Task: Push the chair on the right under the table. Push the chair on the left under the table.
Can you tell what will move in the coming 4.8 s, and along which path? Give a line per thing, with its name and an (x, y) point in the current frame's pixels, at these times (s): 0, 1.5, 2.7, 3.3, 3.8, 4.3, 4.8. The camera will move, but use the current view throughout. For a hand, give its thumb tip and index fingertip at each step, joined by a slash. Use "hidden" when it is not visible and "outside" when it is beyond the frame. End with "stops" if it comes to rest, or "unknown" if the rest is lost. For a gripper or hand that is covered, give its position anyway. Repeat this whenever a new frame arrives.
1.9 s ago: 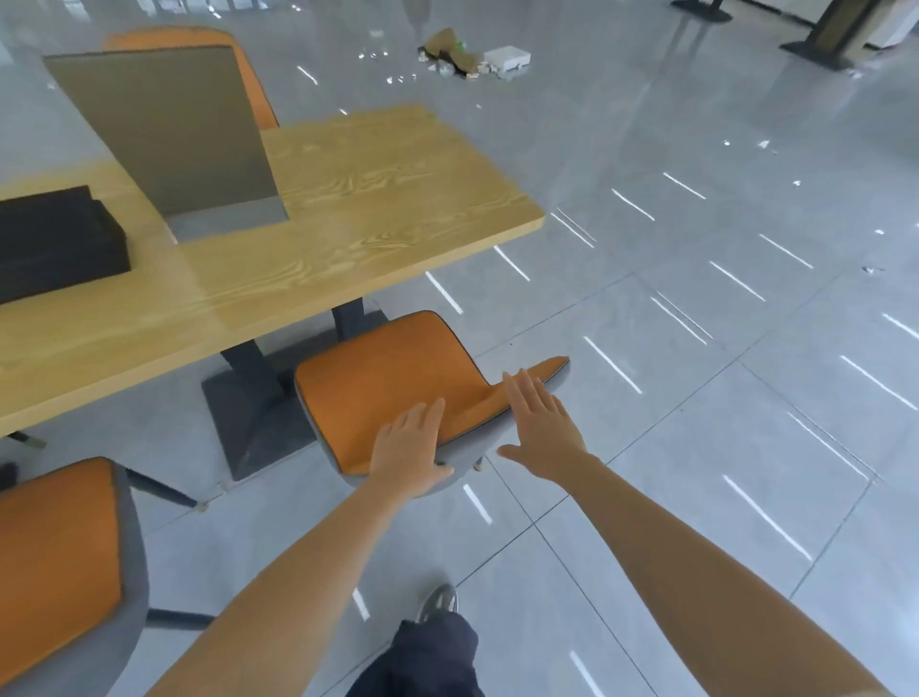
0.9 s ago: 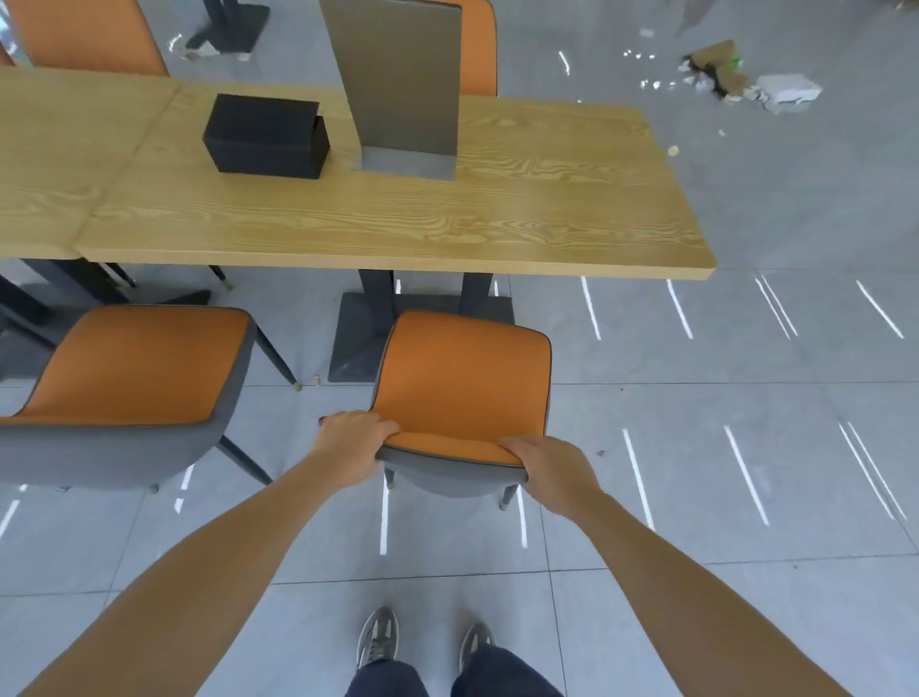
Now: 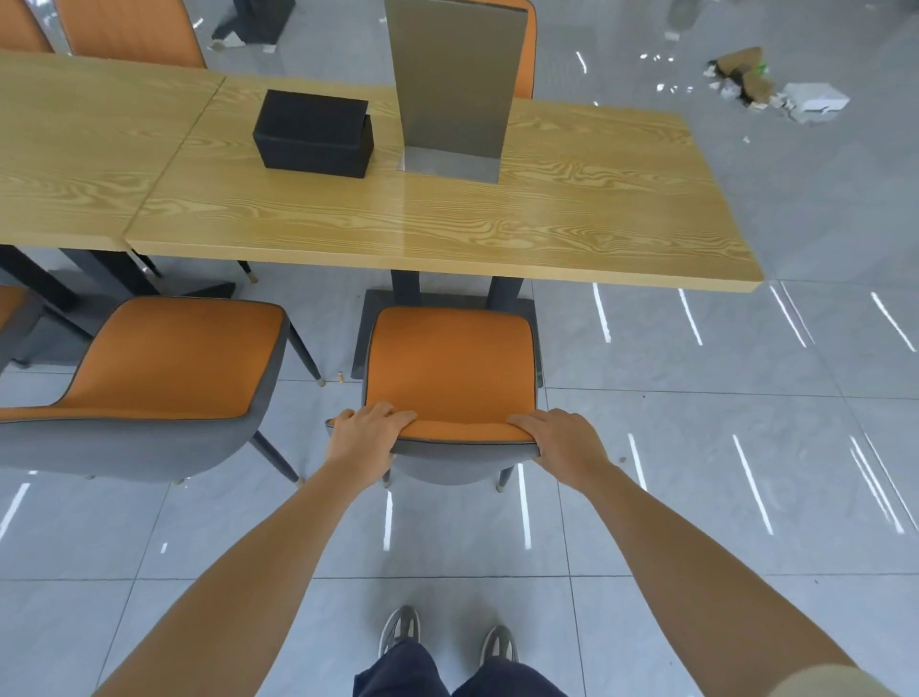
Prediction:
orange and grey chair: (449, 391) outside stops
left hand: (390, 441)/(413, 404) (829, 263)/(821, 231) (749, 75)/(731, 55) (657, 17)/(638, 1) outside outside outside
right hand: (526, 443)/(505, 411) (897, 277)/(918, 241) (781, 61)/(772, 35) outside outside outside outside

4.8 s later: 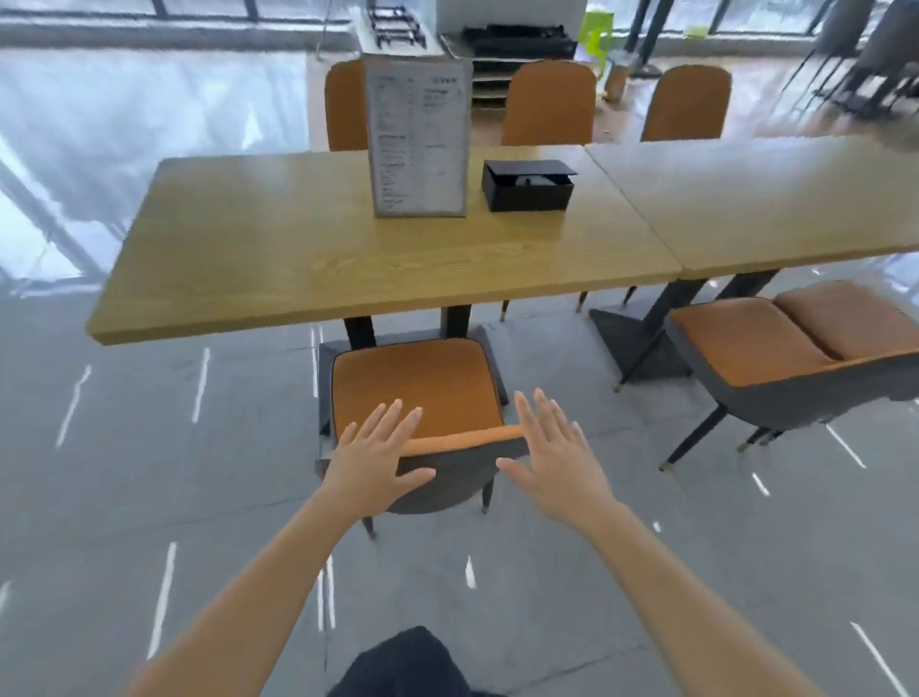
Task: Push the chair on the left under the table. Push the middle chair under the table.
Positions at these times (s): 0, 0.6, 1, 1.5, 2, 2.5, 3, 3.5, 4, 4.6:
orange and grey chair: (421, 417) (421, 415) (434, 414) (453, 406) (453, 408) (340, 435) stops
orange and grey chair: (768, 362) (768, 362) (768, 362) (768, 362) (768, 362) (768, 362) (768, 362) (768, 362) (821, 345) (810, 355)
left hand: (433, 464)/(418, 403) (383, 478)/(372, 436) (404, 471)/(398, 438) (424, 456)/(418, 426) (433, 464)/(418, 436) (559, 425)/(537, 374) (852, 414)/(841, 360) outside outside outside
right hand: (498, 451)/(517, 387) (501, 455)/(470, 422) (532, 438)/(506, 437) (546, 432)/(510, 422) (544, 438)/(512, 423) (597, 428)/(602, 376) (917, 429)/outside outside outside outside

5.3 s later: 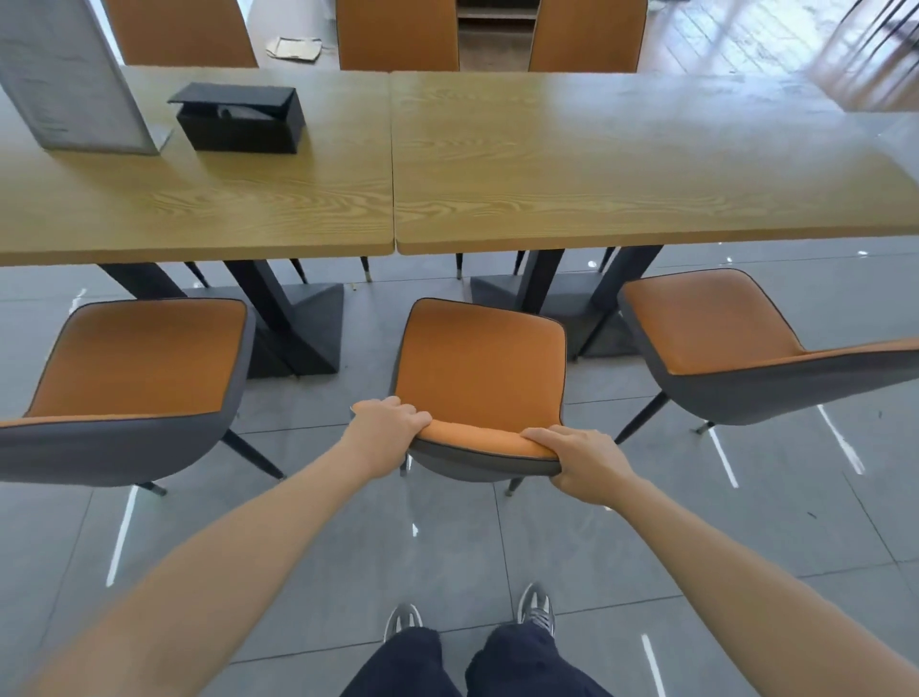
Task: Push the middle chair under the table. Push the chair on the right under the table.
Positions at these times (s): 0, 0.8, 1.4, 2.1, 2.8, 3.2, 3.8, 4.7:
orange and grey chair: (478, 388) (408, 381) (404, 372) (421, 363) stops
orange and grey chair: (735, 348) (735, 348) (735, 348) (735, 348) (735, 348) (726, 340) (714, 355) (663, 365)
left hand: (400, 426)/(422, 418) (317, 430)/(331, 420) (354, 430)/(352, 384) (745, 375)/(736, 309) outside (914, 361)/(908, 341) (869, 372)/(871, 365) (811, 398)/(805, 384)
right hand: (553, 464)/(518, 430) (464, 423)/(430, 404) (444, 426)/(433, 374) (787, 392)/(861, 340) outside outside outside (916, 381)/(871, 368)

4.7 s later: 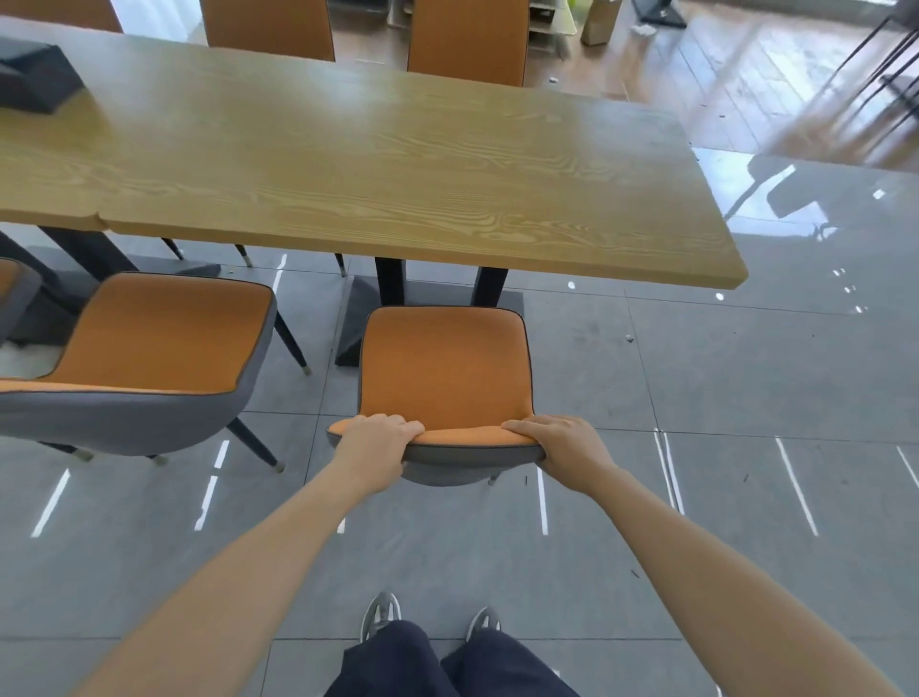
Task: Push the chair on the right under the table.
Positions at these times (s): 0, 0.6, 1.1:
left hand: (404, 446)/(419, 430) (385, 411)/(410, 394) (384, 429)/(385, 374)
right hand: (536, 444)/(499, 423) (512, 418)/(477, 393) (516, 429)/(492, 372)

